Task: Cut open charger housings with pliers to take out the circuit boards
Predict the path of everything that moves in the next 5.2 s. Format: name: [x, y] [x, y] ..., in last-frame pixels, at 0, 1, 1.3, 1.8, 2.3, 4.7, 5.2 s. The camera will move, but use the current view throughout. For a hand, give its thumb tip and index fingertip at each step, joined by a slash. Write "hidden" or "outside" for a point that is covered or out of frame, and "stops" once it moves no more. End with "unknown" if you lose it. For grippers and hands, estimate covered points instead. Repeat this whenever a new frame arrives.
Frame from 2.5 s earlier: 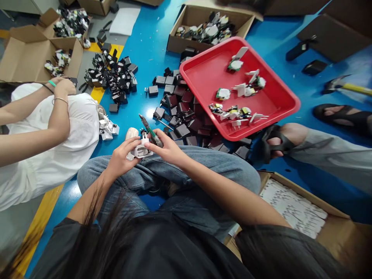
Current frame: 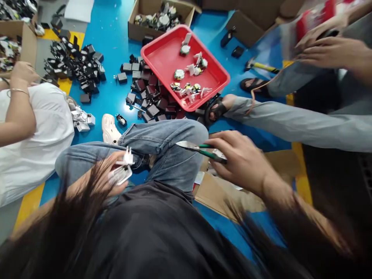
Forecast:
green-handled cutting pliers: hidden [153, 165] [152, 166] [151, 164] [150, 148] hidden hidden
white charger housing: [120, 175] [140, 169] [143, 169] [139, 167] [136, 169] hidden hidden
circuit board with white plug: [127, 160] [143, 159] [145, 158] [141, 157] [141, 160] hidden hidden
left hand: [119, 178]/[123, 154] [144, 182]/[146, 158] [147, 181]/[149, 159] [145, 174]/[143, 156] [141, 178]/[142, 159] unknown

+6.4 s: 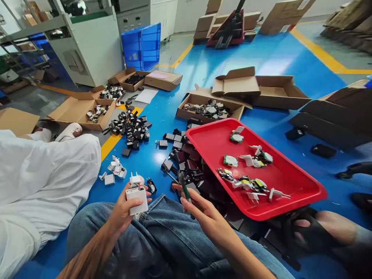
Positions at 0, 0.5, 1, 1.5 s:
green-handled cutting pliers: [185, 188] [190, 186] [186, 187] [164, 207]
white charger housing: [137, 201] [134, 193] [131, 194] [137, 204]
circuit board with white plug: [137, 182] [138, 180] [131, 179] [145, 191]
left hand: [144, 198]/[141, 182] [132, 183]/[141, 182] [137, 191]/[134, 181] [144, 211]/[143, 193]
right hand: [182, 198]/[173, 186] [185, 191]/[179, 179] [182, 196]/[176, 198] [178, 216]/[173, 214]

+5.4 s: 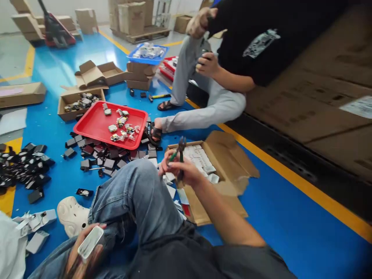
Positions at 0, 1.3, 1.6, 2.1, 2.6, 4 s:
green-handled cutting pliers: [180, 153] [163, 176] [165, 176] [153, 149] [59, 203] [70, 216]
white charger housing: hidden hidden hidden [132, 163] [55, 221] [68, 231]
circuit board with white plug: hidden hidden hidden [142, 163] [57, 212] [70, 212]
right hand: [164, 162]/[155, 161] [165, 180]/[166, 177] [168, 178]/[168, 175] [141, 170]/[141, 160] [49, 223]/[62, 209] [83, 198]/[69, 198]

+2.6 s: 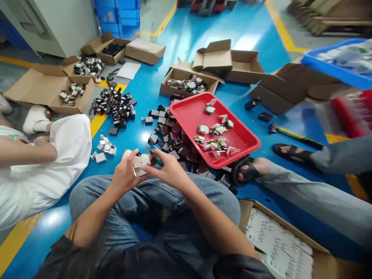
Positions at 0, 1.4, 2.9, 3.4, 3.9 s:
green-handled cutting pliers: [154, 157] [155, 174] [258, 220] [242, 150] [274, 191]
white charger housing: [141, 164] [142, 178] hidden [138, 204] [177, 206]
circuit board with white plug: [145, 160] [150, 168] [225, 198] [229, 143] hidden
left hand: [148, 173]/[138, 149] [150, 183]/[150, 172] unknown
right hand: [143, 166]/[151, 162] [175, 172]/[162, 160] [257, 225]/[248, 224] [239, 155]/[238, 154] [264, 196]/[249, 176]

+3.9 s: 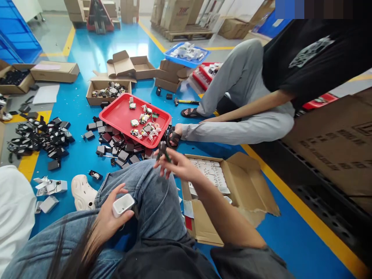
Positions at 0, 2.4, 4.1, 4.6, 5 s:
white charger housing: hidden hidden [137, 189] [138, 193] [131, 194]
right hand: [159, 161]/[152, 151] [172, 170]/[169, 167] unknown

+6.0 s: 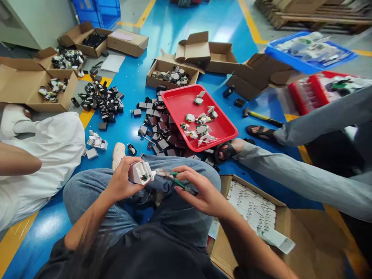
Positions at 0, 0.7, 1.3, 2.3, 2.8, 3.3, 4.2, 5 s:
green-handled cutting pliers: [171, 177] [155, 174] [152, 194] [205, 153] [221, 131] [224, 152] [222, 204] [277, 224]
white charger housing: [140, 173] [136, 178] [127, 200] [109, 207] [132, 198] [154, 189] hidden hidden
circuit board with white plug: [148, 175] [142, 172] [145, 183] [185, 144] [209, 127] hidden hidden hidden
left hand: [146, 180]/[141, 162] [139, 179]/[138, 168] [132, 215]/[133, 190] [112, 215]/[114, 210] unknown
right hand: [177, 188]/[176, 185] [165, 185]/[158, 170] [174, 189]/[167, 187] [206, 157]/[203, 153] [219, 136]/[221, 136] [227, 160]/[212, 160] [220, 215]/[227, 210] [235, 215]/[252, 207]

